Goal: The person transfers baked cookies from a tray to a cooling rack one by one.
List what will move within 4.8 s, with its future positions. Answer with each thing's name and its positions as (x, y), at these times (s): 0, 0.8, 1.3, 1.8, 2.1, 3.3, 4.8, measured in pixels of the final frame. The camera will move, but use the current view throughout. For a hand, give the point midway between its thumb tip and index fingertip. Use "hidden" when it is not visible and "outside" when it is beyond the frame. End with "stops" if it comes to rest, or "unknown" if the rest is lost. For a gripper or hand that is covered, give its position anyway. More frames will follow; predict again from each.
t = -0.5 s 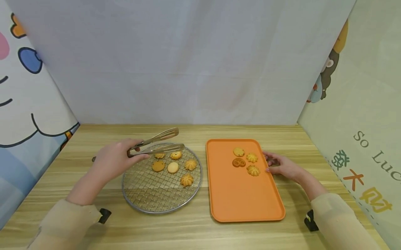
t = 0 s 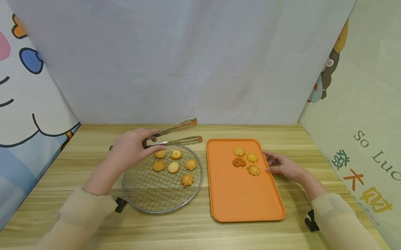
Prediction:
metal tongs: (159, 139) (199, 138) (215, 146) (221, 156) (224, 160) (228, 162) (224, 159)
left hand: (164, 140) (200, 138) (215, 147) (220, 158) (221, 161) (227, 163) (223, 160)

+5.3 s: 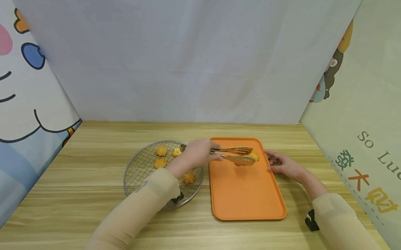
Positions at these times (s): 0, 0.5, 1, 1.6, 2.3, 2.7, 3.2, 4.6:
metal tongs: (219, 152) (209, 145) (196, 140) (178, 138) (152, 147) (142, 155) (135, 167) (138, 176)
golden swirl cookie: (248, 156) (241, 147) (231, 140) (215, 135) (191, 143) (182, 150) (174, 164) (173, 182)
left hand: (219, 153) (211, 145) (200, 141) (182, 138) (159, 146) (148, 153) (142, 165) (144, 174)

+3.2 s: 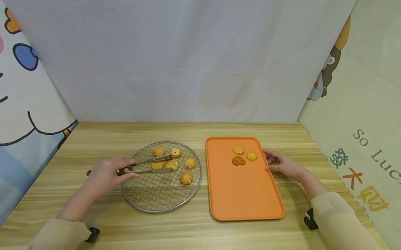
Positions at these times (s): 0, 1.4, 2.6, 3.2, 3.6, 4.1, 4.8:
metal tongs: (132, 169) (136, 178) (139, 165) (152, 152) (170, 147) (191, 146) (208, 153)
golden swirl cookie: (171, 165) (171, 183) stops
left hand: (139, 167) (141, 176) (147, 164) (159, 151) (174, 146) (193, 147) (208, 154)

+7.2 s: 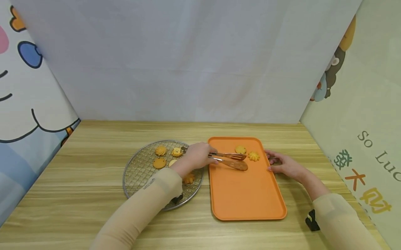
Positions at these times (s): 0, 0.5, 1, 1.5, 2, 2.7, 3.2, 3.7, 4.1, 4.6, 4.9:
metal tongs: (216, 156) (213, 154) (207, 148) (199, 142) (186, 137) (162, 139) (149, 146) (142, 157) (132, 163) (127, 169) (124, 171)
brown pretzel-shaped cookie: (241, 162) (240, 160) (236, 152) (232, 144) (222, 137) (201, 136) (190, 144) (184, 160) (173, 168) (166, 174) (162, 176)
left hand: (215, 157) (214, 153) (209, 148) (202, 142) (191, 138) (168, 138) (155, 145) (148, 156) (139, 162) (134, 167) (132, 169)

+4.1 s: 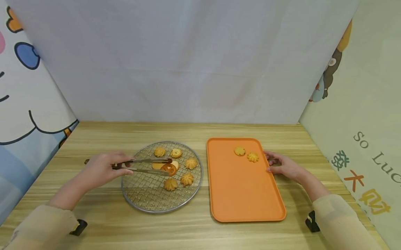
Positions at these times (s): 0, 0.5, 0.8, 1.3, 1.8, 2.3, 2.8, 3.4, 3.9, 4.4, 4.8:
metal tongs: (128, 165) (123, 170) (120, 172) (120, 174) (120, 172) (124, 166) (130, 159) (142, 149) (164, 143) (186, 141) (199, 145)
brown pretzel-shaped cookie: (169, 169) (162, 175) (159, 178) stops
left hand: (136, 164) (131, 168) (128, 170) (127, 171) (127, 170) (132, 165) (139, 157) (149, 149) (169, 143) (188, 141) (199, 144)

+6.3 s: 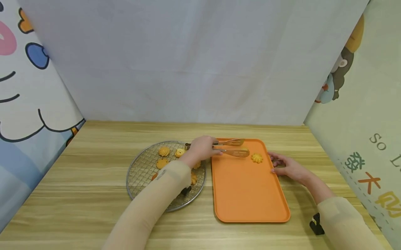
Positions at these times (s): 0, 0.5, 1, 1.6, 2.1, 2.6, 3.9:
metal tongs: (218, 147) (219, 147) (219, 147) (220, 148) (220, 148) (219, 147) (208, 136)
flat round scalloped cookie: (244, 152) (244, 152) (244, 151) (246, 151) (246, 152) (246, 150) (241, 136)
left hand: (218, 147) (219, 147) (219, 147) (220, 149) (220, 150) (219, 149) (210, 138)

